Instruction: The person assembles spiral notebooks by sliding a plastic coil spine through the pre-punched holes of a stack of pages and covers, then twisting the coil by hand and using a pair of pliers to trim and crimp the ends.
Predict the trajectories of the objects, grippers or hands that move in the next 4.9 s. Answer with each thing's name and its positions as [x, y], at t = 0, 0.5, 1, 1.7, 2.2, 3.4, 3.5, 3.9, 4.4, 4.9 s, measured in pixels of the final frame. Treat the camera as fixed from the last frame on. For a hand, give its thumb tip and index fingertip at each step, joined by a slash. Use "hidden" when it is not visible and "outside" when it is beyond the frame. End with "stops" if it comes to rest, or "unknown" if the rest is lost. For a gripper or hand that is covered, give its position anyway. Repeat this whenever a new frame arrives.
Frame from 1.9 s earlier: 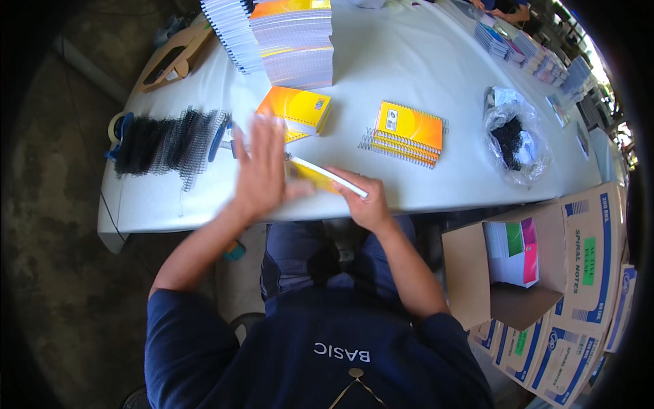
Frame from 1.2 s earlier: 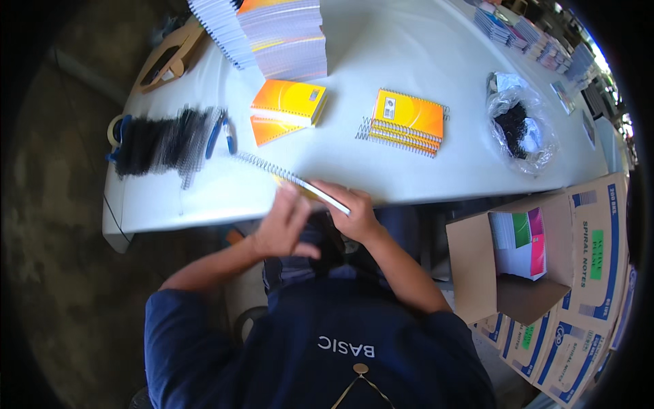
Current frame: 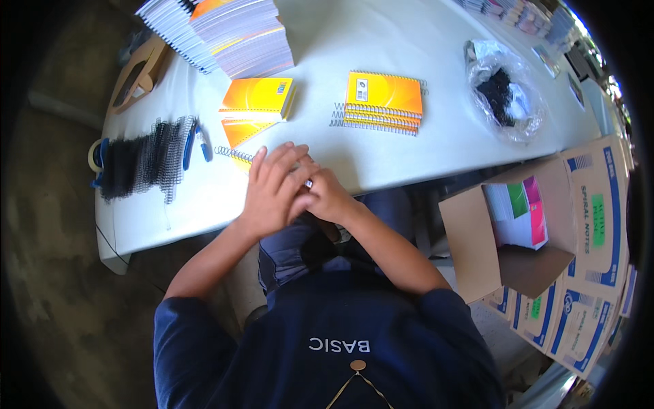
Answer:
yellow-orange notebook: [271, 172] [273, 172] [406, 77] [380, 92] stops
yellow-orange notebook: [256, 95] [256, 95] [256, 95] [256, 95] [256, 95] [308, 151] [310, 151] [305, 151] [306, 153] [300, 157]
black spiral coil: [255, 164] [262, 169] [412, 45] [384, 76] [390, 76] stops
black spiral coil: hidden hidden hidden hidden hidden [203, 154] [219, 155] [234, 154] [228, 150] [227, 153]
left hand: [316, 195]/[312, 160] [303, 185]/[300, 169] [373, 76]/[352, 53] [360, 85]/[348, 94] [349, 92]/[348, 83] [203, 149]/[212, 139] [222, 152]/[229, 148] [241, 139]/[244, 161] [245, 140]/[240, 147] [253, 159]/[254, 136]
right hand: [292, 181]/[287, 155] [287, 175]/[291, 154] [445, 90]/[439, 71] [413, 87]/[415, 90] [412, 89]/[423, 88] [316, 156]/[303, 139] [316, 156]/[304, 138] [315, 156]/[303, 138] [314, 157]/[304, 141] [310, 163]/[299, 147]

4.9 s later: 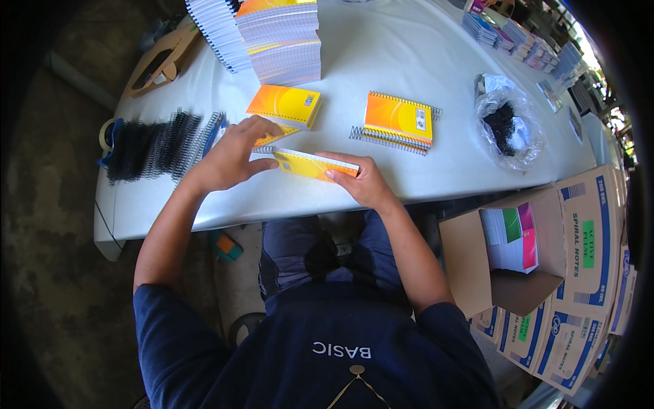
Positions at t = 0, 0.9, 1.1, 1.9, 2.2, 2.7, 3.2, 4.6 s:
yellow-orange notebook: [316, 167] [303, 192] [300, 190] [296, 206] [297, 206] [301, 190] [300, 184] [387, 145]
black spiral coil: [250, 151] [238, 163] [235, 181] [244, 189] [255, 185] [282, 176] [290, 176] [392, 126]
left hand: [275, 161]/[278, 139] [279, 189]/[248, 153] [274, 165]/[253, 164] [287, 210]/[254, 156] [300, 218]/[253, 159] [314, 256]/[300, 197] [328, 201]/[332, 180] [388, 128]/[383, 114]
right hand: [327, 172]/[318, 157] [312, 198]/[304, 182] [306, 197]/[297, 179] [308, 205]/[291, 189] [306, 210]/[290, 192] [309, 203]/[308, 163] [308, 194]/[319, 148] [399, 141]/[417, 105]

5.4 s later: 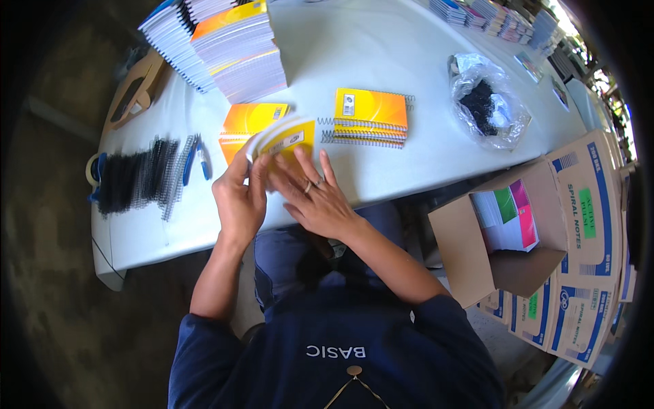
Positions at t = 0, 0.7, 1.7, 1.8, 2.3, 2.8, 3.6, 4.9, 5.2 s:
yellow-orange notebook: [284, 149] [306, 166] [303, 167] [303, 169] [302, 171] [303, 169] [302, 173] [286, 213] [284, 207]
black spiral coil: hidden hidden [206, 181] [232, 179] [228, 171] [232, 178] [221, 189] [233, 194] [244, 193]
left hand: [259, 157]/[256, 142] [278, 169]/[277, 144] [216, 163]/[220, 162] [244, 166]/[248, 176] [248, 149]/[248, 162] [254, 156]/[251, 179] [256, 145]/[248, 170] [298, 275]/[283, 223] [301, 266]/[282, 210]
right hand: [290, 201]/[272, 173] [323, 176]/[316, 165] [318, 173]/[306, 155] [318, 173]/[306, 156] [316, 175]/[305, 160] [316, 175]/[305, 157] [315, 177]/[304, 161] [303, 212]/[282, 200] [299, 209]/[279, 194]

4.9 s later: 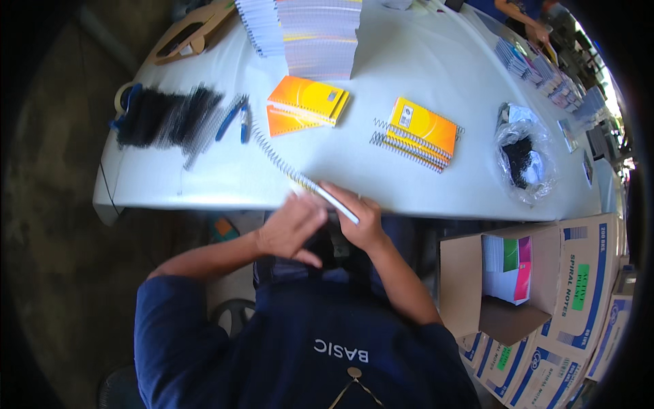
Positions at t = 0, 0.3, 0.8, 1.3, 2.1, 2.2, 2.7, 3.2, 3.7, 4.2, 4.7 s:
yellow-orange notebook: [325, 198] [325, 193] [315, 192] [313, 174] [433, 124] [420, 122] [419, 124] [427, 125] stops
yellow-orange notebook: [308, 96] [308, 96] [308, 96] [308, 96] [308, 96] [308, 96] [308, 96] [324, 133] [345, 161] [348, 158] [351, 156]
black spiral coil: [279, 163] [290, 165] [275, 169] [300, 164] [445, 113] [433, 111] [431, 110] [439, 112] stops
black spiral coil: hidden hidden hidden hidden hidden hidden hidden hidden hidden [227, 137] [255, 138]
left hand: [310, 262]/[316, 207] [317, 255]/[319, 194] [331, 251]/[334, 189] [338, 191]/[347, 181] [423, 126]/[424, 115] [408, 117]/[402, 112] [396, 108]/[385, 114] [306, 130]/[313, 136] [312, 157]/[318, 140] [228, 116]/[218, 122] [275, 124]/[273, 130]
right hand: [336, 203]/[322, 185] [333, 199]/[321, 178] [321, 203]/[310, 179] [326, 190]/[320, 180] [464, 136]/[458, 134] [454, 131]/[446, 134] [450, 133]/[449, 136] [330, 175]/[337, 151] [352, 165]/[353, 145] unknown

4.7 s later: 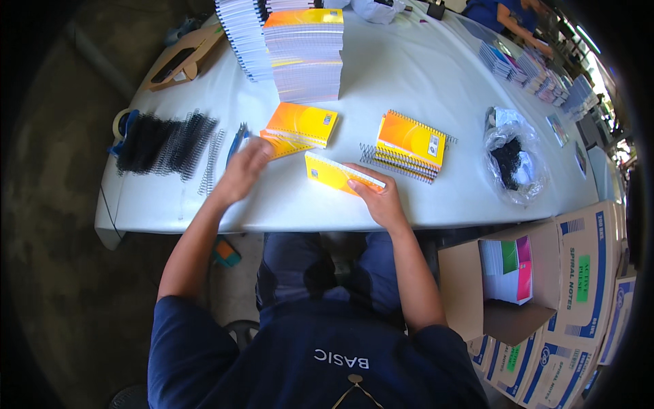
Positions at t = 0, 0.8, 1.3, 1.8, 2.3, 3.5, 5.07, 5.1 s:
yellow-orange notebook: [342, 175] [343, 176] [313, 218] [323, 227] [318, 219] [310, 189] [418, 123] [418, 113]
black spiral coil: [248, 164] [271, 162] [242, 190] [269, 199] [284, 193] [297, 187] [413, 119] [410, 121]
left hand: [267, 149]/[265, 155] [295, 173]/[302, 146] [307, 221]/[274, 165] [314, 264]/[300, 212] [315, 273]/[305, 213] [324, 199]/[329, 183] [387, 127]/[388, 109] [390, 128]/[390, 112]
right hand: [351, 182]/[345, 167] [347, 185]/[342, 170] [326, 219]/[317, 204] [327, 228]/[315, 210] [318, 229]/[311, 206] [314, 199]/[310, 193] [433, 154]/[440, 132] [434, 156]/[439, 133]

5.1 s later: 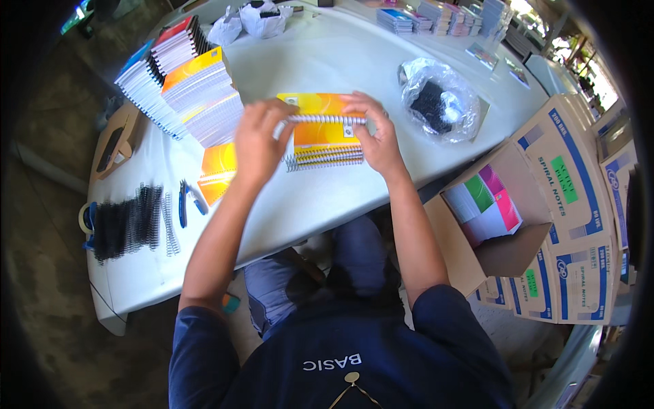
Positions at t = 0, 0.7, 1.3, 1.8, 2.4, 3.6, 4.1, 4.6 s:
yellow-orange notebook: [320, 108] [324, 132] stops
yellow-orange notebook: [222, 158] [222, 158] [213, 162] [258, 201] [264, 201] [267, 195] [268, 200] [263, 238]
black spiral coil: [315, 119] [320, 150] stops
black spiral coil: [169, 224] [169, 224] [169, 224] [169, 224] [163, 236] [213, 215] [214, 208] [217, 228]
left hand: [300, 133]/[294, 119] [298, 131]/[293, 132] [245, 167]/[240, 148] [238, 210]/[237, 189] [164, 212]/[156, 214] [222, 189]/[227, 218] [239, 206]/[236, 183] [272, 267]/[234, 229]
right hand: [353, 139]/[349, 116] [324, 162]/[330, 103] [322, 169]/[329, 115] [282, 208]/[273, 194] [286, 201]/[274, 187] [286, 197]/[276, 182] [288, 204]/[276, 191] [281, 239]/[263, 229]

